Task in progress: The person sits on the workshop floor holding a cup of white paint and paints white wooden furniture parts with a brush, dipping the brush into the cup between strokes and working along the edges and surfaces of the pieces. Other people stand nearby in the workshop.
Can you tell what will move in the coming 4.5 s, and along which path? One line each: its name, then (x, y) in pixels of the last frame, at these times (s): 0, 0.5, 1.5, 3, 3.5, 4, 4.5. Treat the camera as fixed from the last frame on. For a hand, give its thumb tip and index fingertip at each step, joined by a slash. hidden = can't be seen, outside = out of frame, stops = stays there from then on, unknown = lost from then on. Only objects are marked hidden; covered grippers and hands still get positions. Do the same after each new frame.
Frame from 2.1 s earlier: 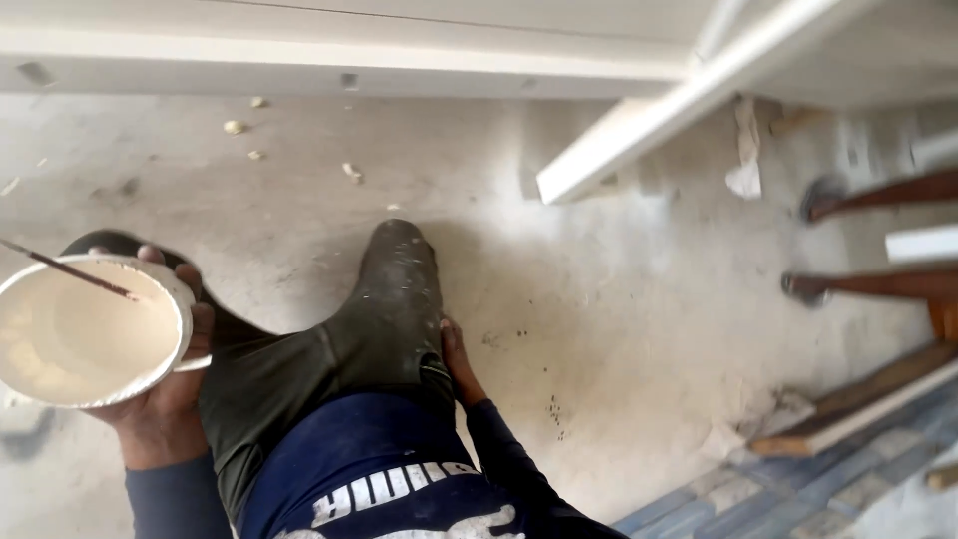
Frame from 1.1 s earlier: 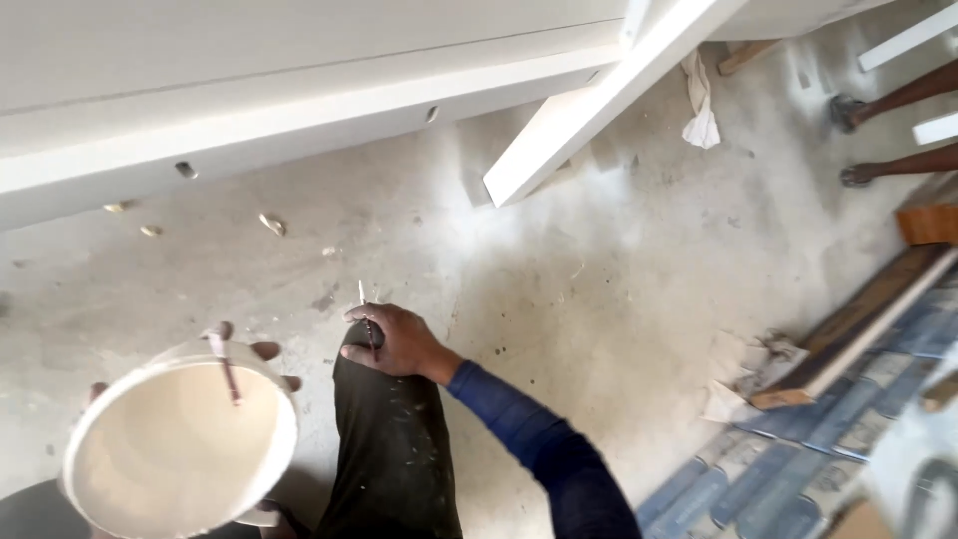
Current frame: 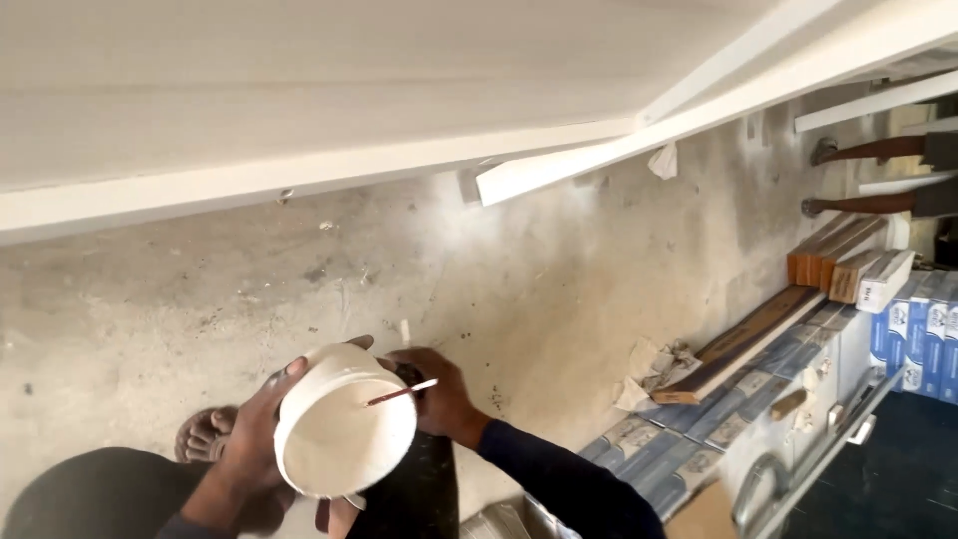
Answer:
white paint cup: (344, 422) (329, 435) (485, 460) outside outside outside outside
long thin red-handled paintbrush: (407, 347) (469, 374) hidden hidden hidden hidden hidden
dark red brush with white-tipped handle: (401, 392) (358, 381) (531, 337) (244, 410) (310, 374) (323, 403) (321, 396)
left hand: (294, 370)/(333, 376) (261, 358)/(368, 330) (256, 379)/(429, 284) outside/(79, 500) outside/(31, 479) outside/(65, 484) outside/(111, 453)
right hand: (385, 394)/(392, 354) (391, 407)/(393, 390) unknown

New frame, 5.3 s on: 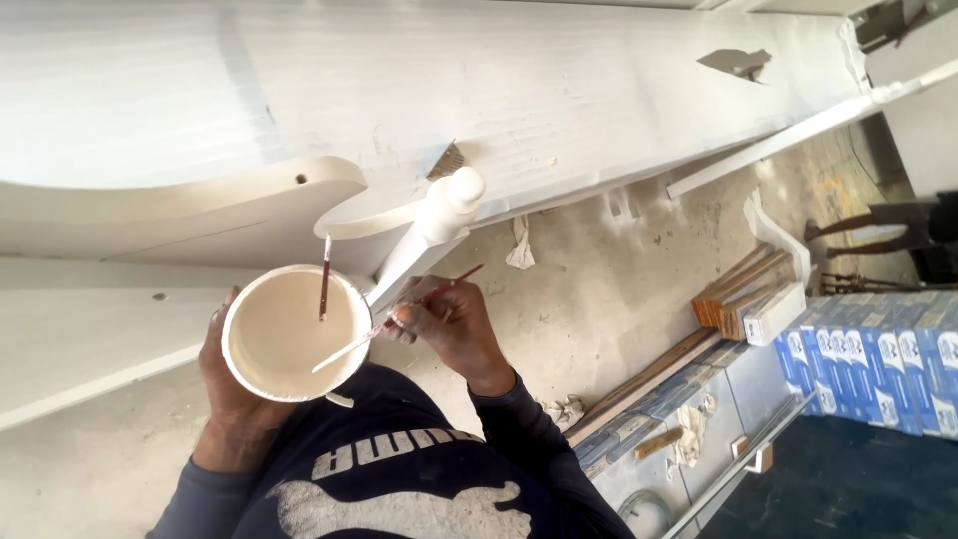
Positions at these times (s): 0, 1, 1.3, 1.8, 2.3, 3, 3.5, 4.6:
white paint cup: (296, 332) (337, 313) stops
long thin red-handled paintbrush: (398, 317) (440, 145) (436, 143) (425, 151) (420, 165) (425, 160) (416, 155) (434, 153)
dark red brush with white-tipped handle: (325, 279) (359, 265) (355, 263) (355, 261) stops
left hand: (222, 301)/(277, 283) (264, 282)/(307, 275) (257, 284)/(307, 273) (259, 283)/(306, 271) stops
right hand: (402, 313)/(398, 317) (426, 129)/(430, 150) (406, 135)/(425, 149) (388, 145)/(411, 158) (383, 153)/(407, 164) (392, 144)/(412, 162) (383, 142)/(408, 159) (401, 140)/(424, 159)

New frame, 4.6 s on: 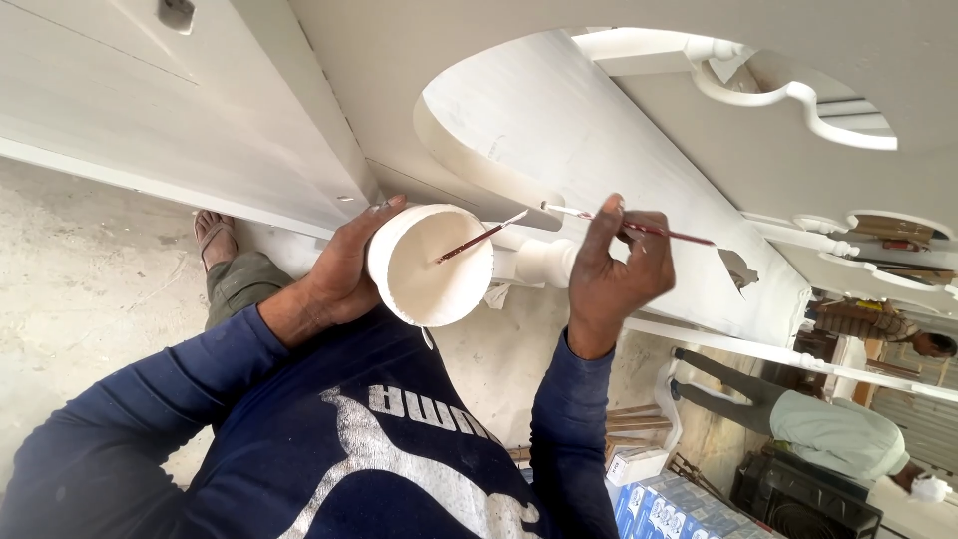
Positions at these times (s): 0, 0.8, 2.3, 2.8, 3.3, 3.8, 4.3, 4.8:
long thin red-handled paintbrush: (629, 225) (617, 215) (628, 231) (626, 235) (613, 240) (614, 251) (624, 261) (618, 255)
right hand: (614, 198)/(612, 221) (596, 189)/(599, 210) (607, 210)/(607, 221) (604, 219)/(598, 222) (592, 224)/(590, 227) (596, 231)/(595, 233) (607, 240)/(608, 244) (601, 235)/(600, 240)

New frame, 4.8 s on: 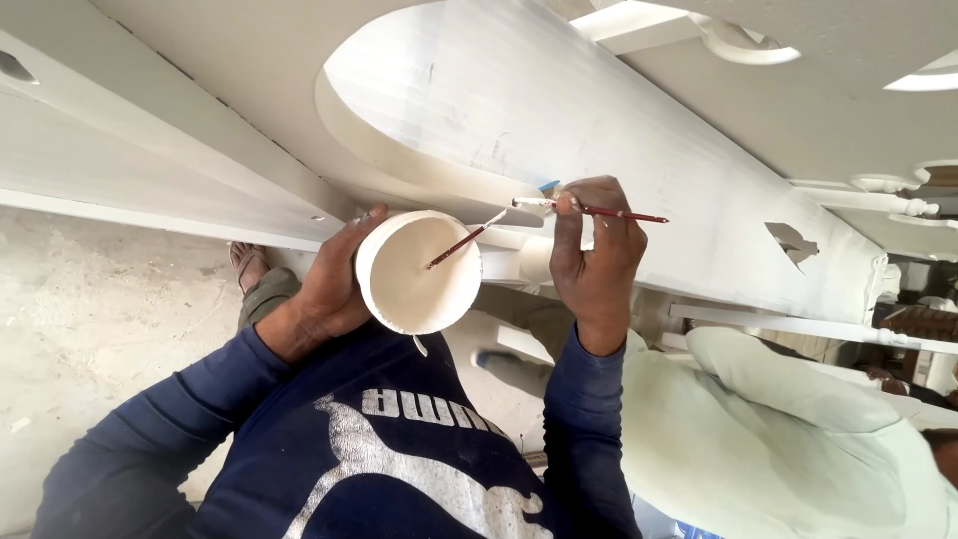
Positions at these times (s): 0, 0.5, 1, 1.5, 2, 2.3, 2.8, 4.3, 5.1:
white paint cup: (419, 273) (417, 273) (414, 274) (415, 278) (362, 286) (350, 288) (354, 305) (515, 360) (445, 396)
long thin red-handled paintbrush: (591, 210) (598, 214) (592, 215) (588, 216) (659, 298) (521, 309) (578, 310) (636, 453) (476, 525)
dark red brush with white-tipped handle: (465, 240) (464, 240) (463, 242) (462, 248) (401, 245) (322, 244) (327, 275) (526, 324) (466, 360)
left hand: (373, 212)/(416, 221) (371, 214)/(414, 223) (369, 211)/(413, 222) (375, 216)/(415, 228) (330, 209)/(413, 228) (320, 201)/(411, 225) (320, 225)/(393, 241) (515, 297)/(527, 322) (459, 338)/(470, 364)
right hand: (566, 192)/(570, 198) (568, 195)/(574, 199) (561, 197)/(569, 201) (561, 199)/(564, 206) (656, 295)/(629, 281) (520, 311)/(508, 305) (581, 313)/(560, 308) (646, 464)/(635, 445) (483, 521)/(468, 512)

